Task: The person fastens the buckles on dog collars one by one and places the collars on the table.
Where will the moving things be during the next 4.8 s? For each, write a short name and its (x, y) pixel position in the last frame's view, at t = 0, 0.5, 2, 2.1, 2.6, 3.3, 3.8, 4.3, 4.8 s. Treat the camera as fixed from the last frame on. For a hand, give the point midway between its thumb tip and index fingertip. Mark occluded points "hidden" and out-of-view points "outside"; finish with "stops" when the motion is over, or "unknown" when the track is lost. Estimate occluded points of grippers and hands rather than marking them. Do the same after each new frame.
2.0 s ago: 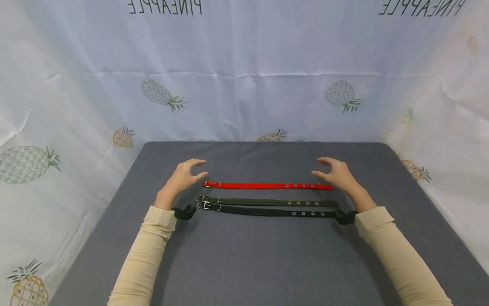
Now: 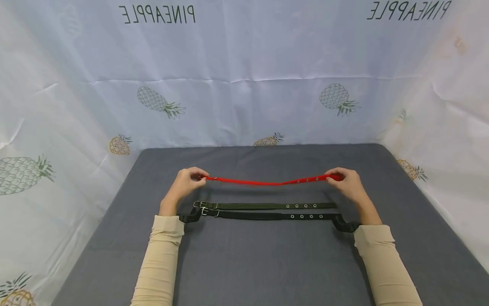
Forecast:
red dog collar: (267, 184) (266, 172) (266, 189) (266, 190) (266, 200) (266, 203) (267, 196) stops
left hand: (205, 180) (203, 174) (243, 176) (245, 177) (257, 175) (251, 165) (259, 172) (263, 178) (266, 182)
right hand: (329, 178) (333, 168) (291, 167) (289, 168) (279, 171) (269, 174) (269, 177) (272, 179) (268, 182)

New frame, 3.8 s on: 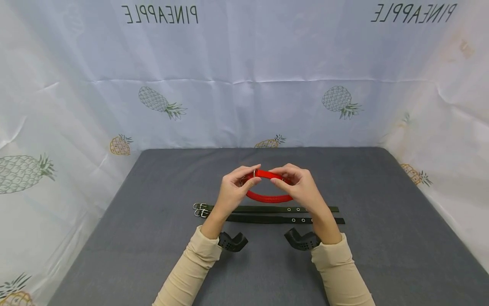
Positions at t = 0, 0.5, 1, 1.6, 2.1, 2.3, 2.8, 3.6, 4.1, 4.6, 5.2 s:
left hand: (261, 174) (265, 180) (267, 185) (269, 185) (265, 183) (264, 179) (262, 177) (265, 185) (271, 187) (269, 185) (265, 180)

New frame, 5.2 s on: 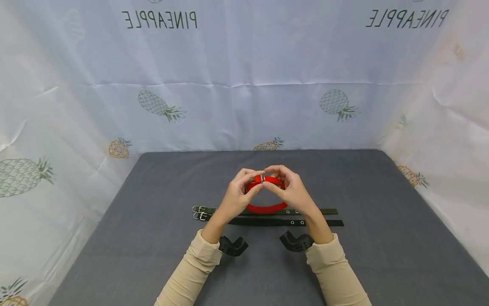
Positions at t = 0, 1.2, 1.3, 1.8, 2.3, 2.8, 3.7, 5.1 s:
left hand: (264, 182) (261, 183) (262, 183) (264, 183) (262, 181) (258, 179) (244, 170) (259, 181)

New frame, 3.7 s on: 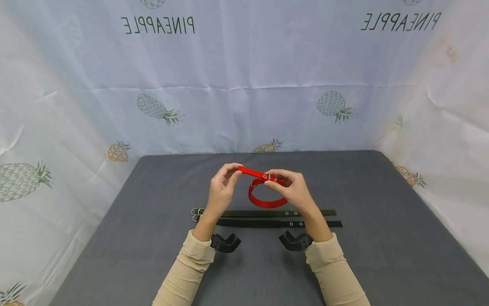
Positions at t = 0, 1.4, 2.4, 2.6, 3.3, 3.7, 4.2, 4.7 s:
left hand: (241, 171) (257, 182) (260, 186) (259, 186) (259, 187) (261, 188) (262, 187) (260, 184)
right hand: (265, 181) (264, 180) (260, 180) (260, 179) (259, 182) (262, 180) (269, 176) (274, 172)

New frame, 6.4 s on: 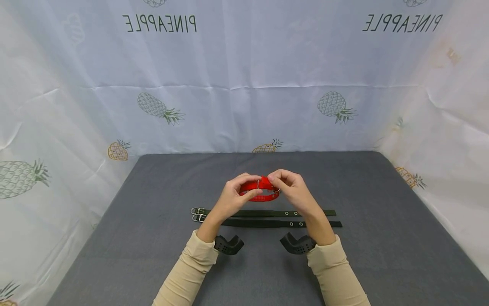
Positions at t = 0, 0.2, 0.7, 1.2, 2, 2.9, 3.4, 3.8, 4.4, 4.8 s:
left hand: (263, 188) (263, 187) (264, 188) (261, 187) (261, 187) (255, 181) (254, 180) (253, 179) (250, 177) (242, 175)
right hand: (270, 184) (270, 185) (270, 188) (270, 183) (270, 187) (273, 186) (277, 184) (277, 185) (278, 183) (281, 180)

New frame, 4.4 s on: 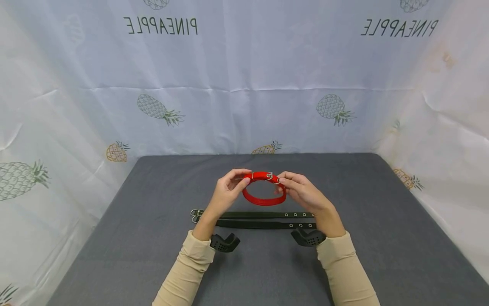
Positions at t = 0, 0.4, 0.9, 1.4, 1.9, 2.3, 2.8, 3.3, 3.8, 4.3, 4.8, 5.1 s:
red dog collar: (264, 201) (269, 197) (279, 182) (286, 174) (293, 170) (295, 170) stops
left hand: (250, 178) (243, 176) (240, 176) (239, 176) (238, 176) (238, 176) (238, 176) (239, 177) (240, 177) (238, 176) (227, 181) (221, 190)
right hand: (278, 184) (282, 181) (288, 181) (296, 181) (303, 183) (304, 184) (304, 186) (304, 189) (304, 192) (303, 189) (311, 189) (316, 195)

